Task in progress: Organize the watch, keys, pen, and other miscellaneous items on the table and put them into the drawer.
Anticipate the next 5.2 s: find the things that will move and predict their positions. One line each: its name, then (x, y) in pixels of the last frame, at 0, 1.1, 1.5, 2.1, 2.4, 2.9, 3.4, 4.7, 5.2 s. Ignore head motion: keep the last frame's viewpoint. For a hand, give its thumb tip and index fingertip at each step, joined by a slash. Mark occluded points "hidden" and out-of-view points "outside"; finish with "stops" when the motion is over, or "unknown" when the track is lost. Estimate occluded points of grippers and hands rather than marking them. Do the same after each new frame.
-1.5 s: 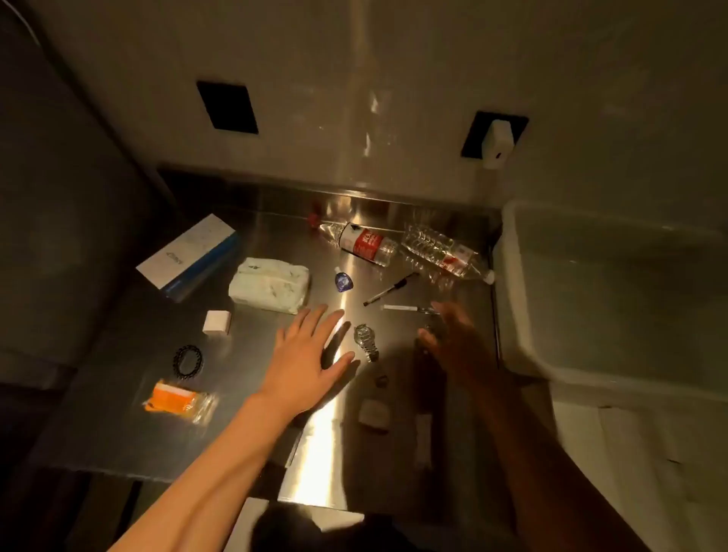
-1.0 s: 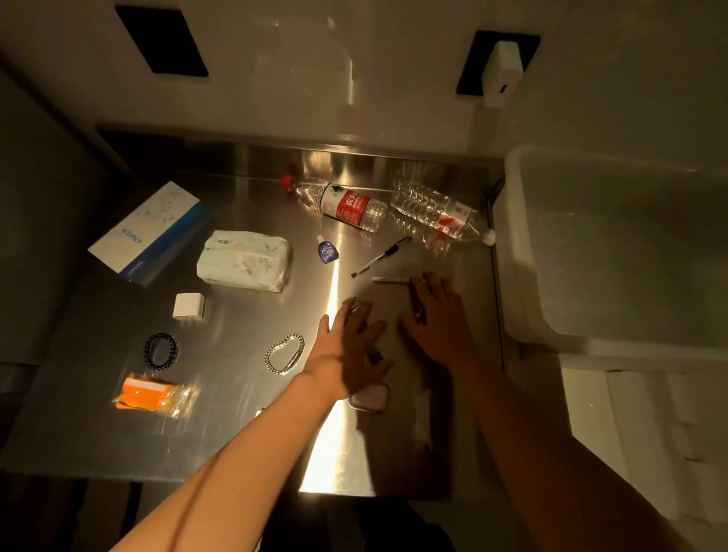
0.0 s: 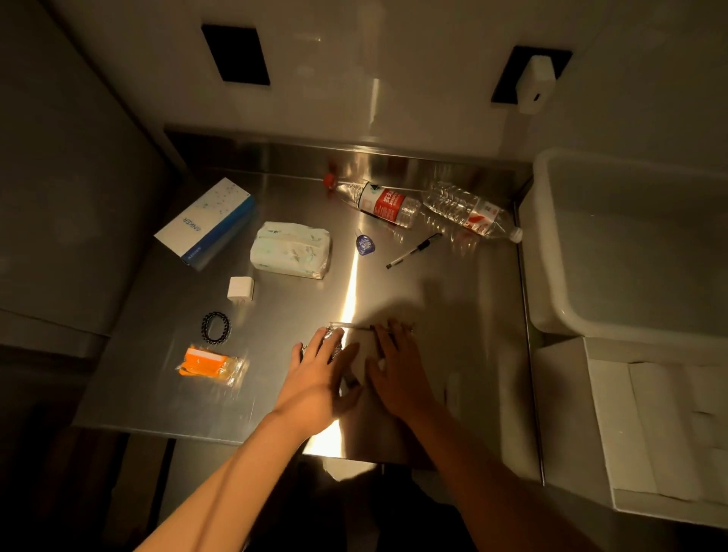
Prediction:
black pen: (413, 250) (413, 250) (413, 250) (402, 260) (402, 270) (395, 309) (379, 308) (392, 326) (392, 326)
small blue dropper bottle: (365, 244) (365, 244) (365, 244) (365, 242) (366, 240) (345, 272) (322, 308) hidden (331, 321)
small white cube charger: (240, 288) (240, 288) (240, 288) (240, 288) (240, 288) (240, 288) (240, 288) (241, 285) (265, 298)
left hand: (360, 385)/(353, 345) (366, 416)/(353, 363) (368, 391)/(340, 329) (377, 286)/(375, 251) (370, 256)/(375, 246) (344, 295)/(352, 278) (321, 314)/(329, 296) (265, 315)/(258, 286) (269, 307)/(261, 277)
right hand: (370, 357)/(380, 323) (365, 389)/(385, 341) (386, 332)/(402, 298) (415, 260)/(418, 237) (421, 271)/(420, 254) (406, 312)/(403, 291) (380, 324)/(376, 308) (314, 299)/(318, 273) (288, 277)/(286, 243)

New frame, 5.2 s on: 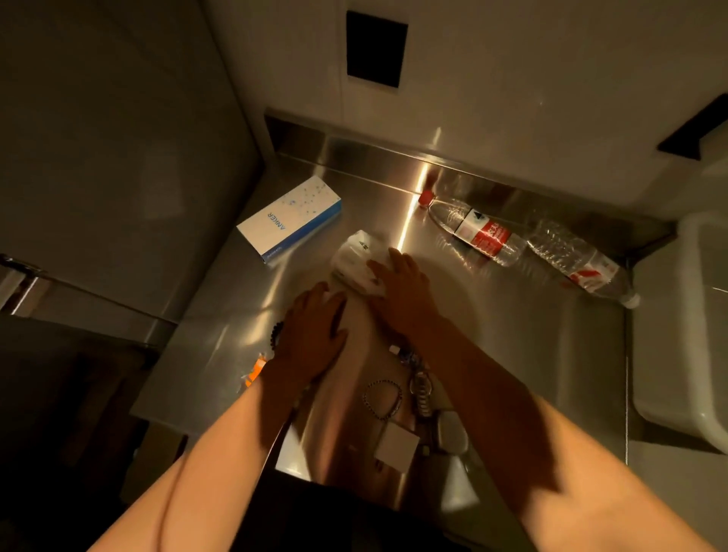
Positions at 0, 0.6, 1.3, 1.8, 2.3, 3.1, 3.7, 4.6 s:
pale green tissue pack: (362, 264) (417, 295) (458, 326) stops
white and blue Anker box: (289, 217) (289, 217) (289, 217) (289, 217) (289, 217) (289, 217) (289, 217) (315, 245)
small white cube charger: (341, 315) (366, 335) (381, 367) hidden hidden hidden hidden hidden
black beaded bracelet: (279, 336) (279, 336) (279, 336) (279, 336) (287, 333) (352, 383) stops
orange snack packet: (255, 371) (255, 371) (255, 371) (265, 381) (276, 392) (315, 425) (349, 455) (349, 455)
left hand: (346, 329)/(341, 294) (387, 371)/(371, 326) (384, 394)/(373, 350) (288, 392)/(279, 374) (287, 403)/(272, 365) (367, 464)/(361, 409) (311, 343)/(291, 301) (299, 286)/(287, 252)
right hand: (370, 299)/(373, 261) (428, 332)/(425, 297) (428, 366)/(430, 320) (291, 385)/(295, 335) (299, 380)/(275, 340) (373, 422)/(366, 417) (354, 369)/(343, 345) (337, 302)/(338, 262)

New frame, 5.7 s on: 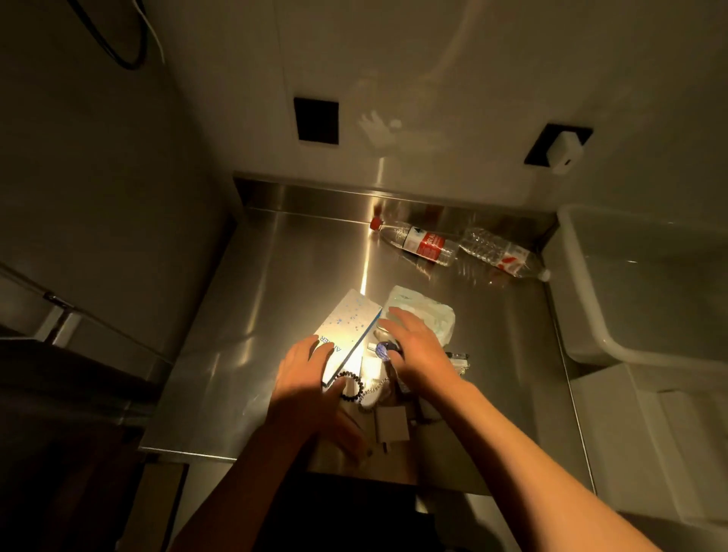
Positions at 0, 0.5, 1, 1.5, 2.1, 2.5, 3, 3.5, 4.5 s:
black pen: (455, 356) (455, 356) (455, 356) (455, 356) (455, 356) (435, 352) (448, 359) (471, 349) (671, 370)
white pen: (456, 364) (456, 364) (456, 364) (456, 364) (456, 364) (435, 357) (450, 362) (475, 359) (683, 378)
white earbud case: hidden (429, 402) (429, 402) (429, 402) (429, 402) (429, 401) (433, 408) (443, 378) (605, 397)
left hand: (341, 382)/(327, 352) (375, 388)/(370, 358) (390, 409)/(375, 377) (395, 439)/(378, 401) (417, 408)/(406, 374) (442, 413)/(433, 380) (447, 426)/(443, 391) (460, 397)/(453, 353) (646, 428)/(633, 377)
right hand: (390, 348)/(379, 317) (442, 381)/(436, 351) (450, 401)/(438, 370) (447, 417)/(434, 381) (463, 368)/(448, 351) (460, 363)/(449, 354) (476, 381)/(465, 367) (502, 380)/(481, 354) (685, 409)/(675, 381)

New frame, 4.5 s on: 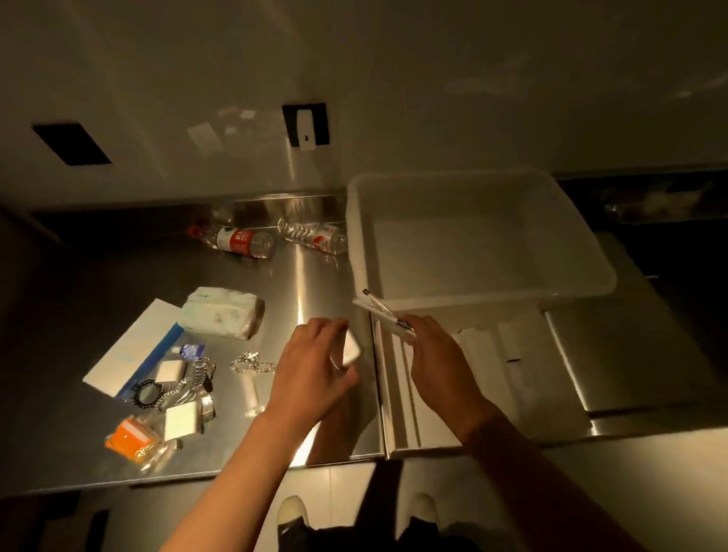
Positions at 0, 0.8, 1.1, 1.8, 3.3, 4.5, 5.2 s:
black pen: (387, 310) (505, 346) (513, 350) (505, 365) hidden (515, 410) (515, 410)
white pen: (381, 315) (494, 354) (496, 355) (493, 368) (482, 345) hidden hidden
white earbud case: (349, 348) (449, 381) (449, 390) (449, 394) (417, 345) (435, 345) (404, 344)
left hand: (354, 368)/(347, 324) (461, 397)/(457, 354) (461, 406)/(456, 362) (457, 413)/(452, 370) (429, 373)/(430, 352) (427, 359)/(432, 336) (226, 386)/(224, 360)
right hand: (412, 343)/(399, 319) (517, 376)/(515, 366) (523, 384)/(521, 377) (509, 407)/(507, 388) (494, 393)/(487, 352) (461, 345)/(450, 328) (268, 368)/(253, 352)

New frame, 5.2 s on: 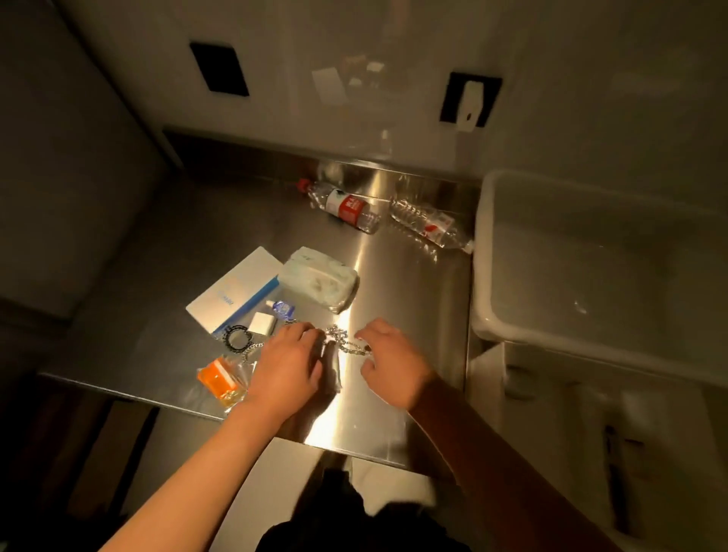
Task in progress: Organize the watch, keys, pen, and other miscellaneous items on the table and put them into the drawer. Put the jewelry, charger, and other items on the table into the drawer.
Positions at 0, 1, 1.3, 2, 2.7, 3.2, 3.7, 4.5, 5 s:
white earbud case: (521, 384) (521, 384) (521, 384) (521, 384) hidden hidden hidden hidden (550, 386)
small blue dropper bottle: (282, 310) (273, 306) (276, 308) (419, 339) (570, 408) (601, 407) (602, 410) (598, 409) (595, 408)
left hand: (320, 362)/(321, 334) (222, 381)/(228, 349) (224, 360)/(229, 340) (404, 352)/(409, 332) (564, 407)/(570, 386) (573, 418)/(577, 393) (566, 410)/(570, 392) (563, 415)/(574, 399) (513, 406)/(525, 394)
right hand: (368, 359)/(353, 337) (281, 305)/(278, 313) (275, 301)/(273, 305) (417, 348)/(408, 309) (580, 416)/(584, 387) (616, 417)/(617, 410) (625, 413)/(624, 407) (618, 425)/(609, 418) (530, 382)/(525, 359)

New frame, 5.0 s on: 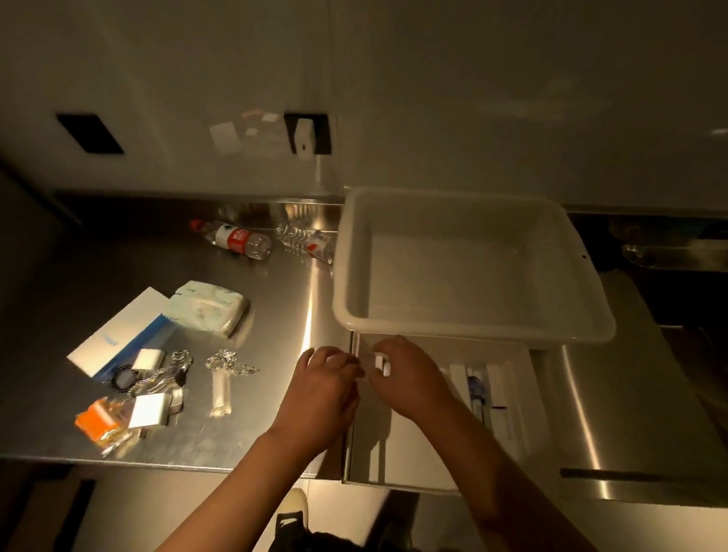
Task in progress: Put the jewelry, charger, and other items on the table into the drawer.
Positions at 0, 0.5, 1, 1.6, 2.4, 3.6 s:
white earbud case: (382, 364) (367, 367) (351, 369) hidden hidden hidden
orange snack packet: (105, 423) (105, 423) (105, 423) (119, 424) (124, 423) (128, 430)
left hand: (353, 389)/(365, 376) (286, 409)/(294, 394) (186, 405)/(193, 392) (98, 428)/(99, 392) (99, 428)/(109, 399) (113, 440)/(113, 387)
right hand: (371, 365)/(372, 346) (338, 375)/(336, 352) (227, 376)/(230, 359) (119, 429)/(124, 379) (146, 426)/(147, 388) (186, 378)/(206, 359)

